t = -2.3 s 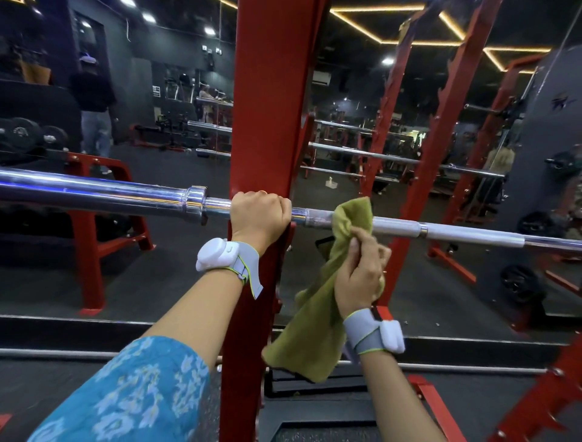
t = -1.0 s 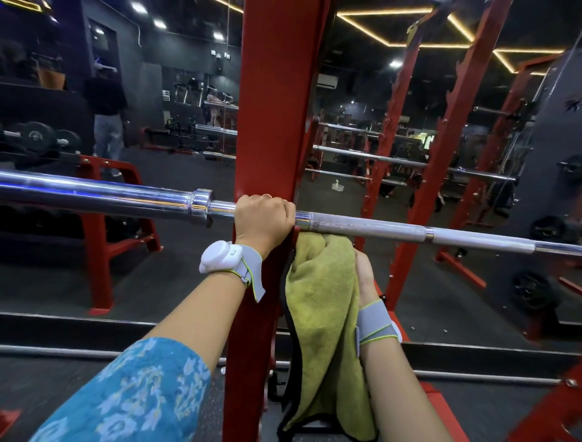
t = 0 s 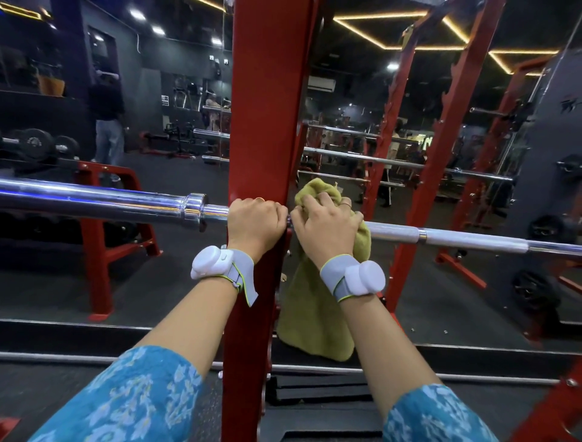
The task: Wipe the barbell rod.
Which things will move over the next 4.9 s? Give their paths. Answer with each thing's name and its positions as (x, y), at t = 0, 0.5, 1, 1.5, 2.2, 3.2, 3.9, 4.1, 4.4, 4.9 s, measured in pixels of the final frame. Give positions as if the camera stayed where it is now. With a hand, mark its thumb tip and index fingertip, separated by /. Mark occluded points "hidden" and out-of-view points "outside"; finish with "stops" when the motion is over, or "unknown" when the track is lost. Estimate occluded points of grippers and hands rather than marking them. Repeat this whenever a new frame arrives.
olive green cleaning cloth: (316, 283) (324, 290) (346, 293) (323, 287) (319, 285) (336, 296) (245, 307) (239, 294) (236, 286) (264, 308)
left hand: (273, 202)/(264, 223) (273, 202)/(264, 222) (272, 202)/(263, 223) (272, 203)/(263, 223) (273, 203)/(264, 223) (273, 204)/(266, 224) (202, 187)/(195, 202) (199, 188)/(196, 203) (198, 188)/(195, 196) (197, 188)/(194, 202)
right hand: (301, 212)/(307, 224) (320, 198)/(326, 205) (343, 206)/(352, 212) (312, 206)/(321, 209) (314, 204)/(323, 206) (334, 208)/(343, 210) (237, 185)/(240, 179) (216, 209)/(219, 209) (229, 228)/(222, 211) (248, 231)/(247, 224)

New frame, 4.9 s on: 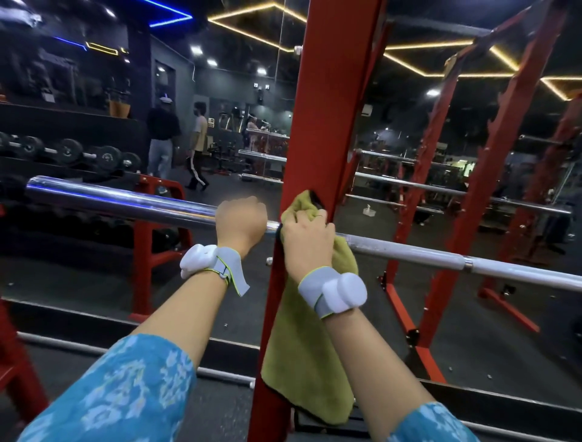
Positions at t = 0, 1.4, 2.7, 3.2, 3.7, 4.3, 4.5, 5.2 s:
olive green cleaning cloth: (307, 319) (360, 301) (354, 314) (356, 312) (318, 306) (292, 295) (294, 303) (284, 308)
right hand: (297, 246)/(295, 239) (337, 234)/(309, 224) (354, 250)/(334, 238) (364, 253)/(346, 244) (331, 230)/(317, 205) (305, 244)/(295, 230) (296, 238)/(287, 227) (287, 245)/(275, 232)

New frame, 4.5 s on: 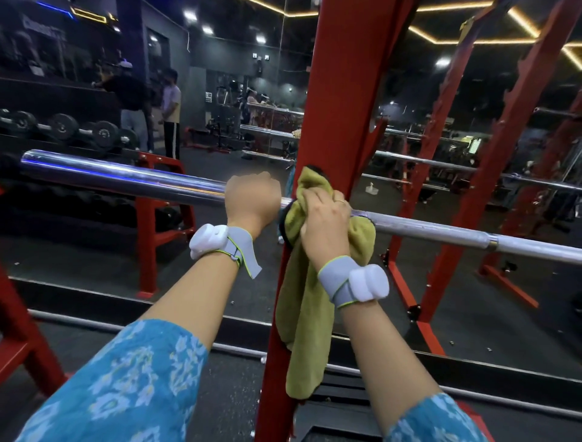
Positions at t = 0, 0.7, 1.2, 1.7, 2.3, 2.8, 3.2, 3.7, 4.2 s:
olive green cleaning cloth: (310, 283) (300, 288) (294, 306) (278, 299) (291, 291) (290, 300) (256, 343) (267, 310) (255, 317)
right hand: (312, 216)/(302, 204) (304, 223)/(289, 210) (316, 243)/(303, 215) (330, 204)/(319, 182) (294, 228)/(296, 204) (292, 232)/(286, 209) (312, 259)/(315, 243) (296, 236)/(306, 216) (279, 240)/(281, 217)

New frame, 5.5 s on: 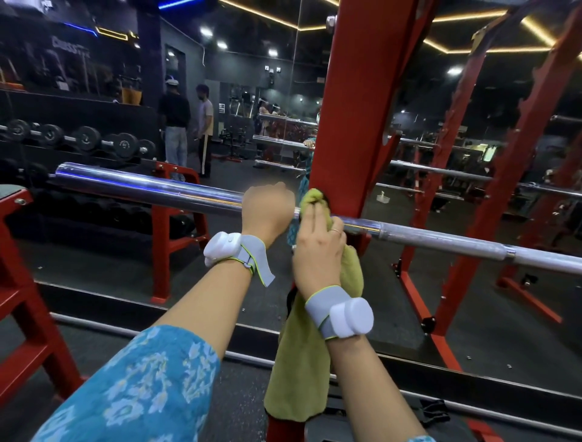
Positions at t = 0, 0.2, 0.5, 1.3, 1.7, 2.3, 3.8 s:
olive green cleaning cloth: (306, 314) (306, 314) (300, 337) (259, 281) (210, 271) (202, 284) (199, 273)
left hand: (283, 188)/(277, 206) (282, 191)/(278, 207) (284, 184)/(277, 201) (189, 168)/(185, 186) (189, 176)/(181, 191) (188, 178)/(182, 194) (191, 178)/(184, 194)
right hand: (313, 239)/(313, 219) (324, 247)/(329, 222) (300, 262)/(293, 221) (245, 191)/(258, 204) (211, 200)/(224, 190) (234, 197)/(247, 188) (199, 182)/(226, 193)

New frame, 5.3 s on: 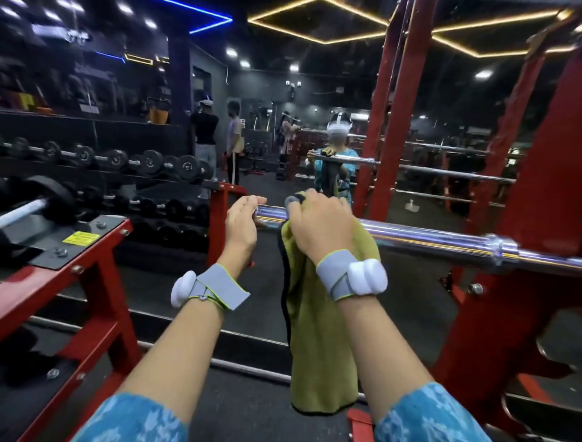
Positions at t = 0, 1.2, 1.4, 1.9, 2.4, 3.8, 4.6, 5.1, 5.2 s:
olive green cleaning cloth: (322, 305) (270, 294) (277, 287) (284, 290) (346, 312) (265, 291) (271, 294) (334, 302) (320, 300)
left hand: (252, 197)/(267, 202) (224, 188)/(266, 201) (227, 189)/(268, 201) (242, 186)/(268, 201) (250, 195)/(268, 199) (251, 199)/(264, 208) (258, 196)/(253, 217) (255, 199)/(261, 213) (255, 199)/(260, 214)
right hand: (298, 197)/(307, 208) (260, 228)/(266, 207) (269, 206)/(276, 210) (284, 217)/(296, 214) (353, 209)/(363, 218) (260, 187)/(272, 196) (270, 190)/(281, 200) (317, 193)/(327, 210) (302, 191)/(311, 203)

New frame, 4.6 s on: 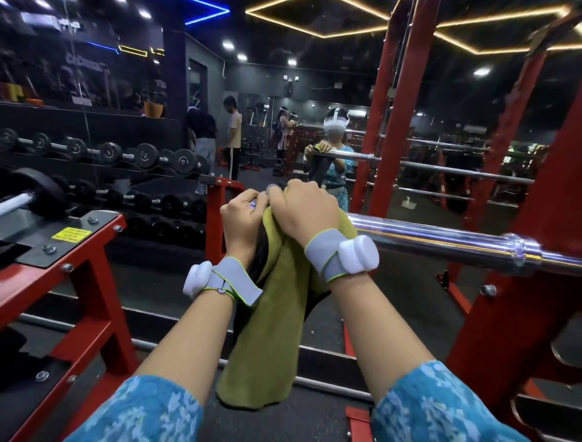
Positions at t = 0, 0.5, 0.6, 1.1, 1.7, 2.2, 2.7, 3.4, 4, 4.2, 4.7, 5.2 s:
olive green cleaning cloth: (276, 296) (344, 305) (329, 302) (320, 298) (272, 304) (327, 270) (314, 300) (433, 330) (388, 317) (351, 311) (280, 294) (284, 283)
left hand: (262, 192)/(257, 214) (259, 195)/(265, 210) (259, 195)/(264, 210) (258, 191)/(260, 216) (256, 186)/(259, 210) (251, 194)/(248, 203) (259, 190)/(253, 212) (390, 211)/(371, 229) (357, 204)/(343, 217) (307, 200)/(297, 218) (239, 185)/(244, 184) (326, 213)/(293, 205)
right hand: (275, 185)/(286, 195) (326, 189)/(336, 207) (310, 187)/(318, 200) (326, 220)/(340, 215) (276, 221)/(287, 210) (295, 227)/(306, 206) (321, 226)/(332, 209) (465, 223)/(469, 234) (384, 214)/(386, 221) (342, 202)/(344, 207) (258, 188)/(268, 192) (342, 169)/(345, 188)

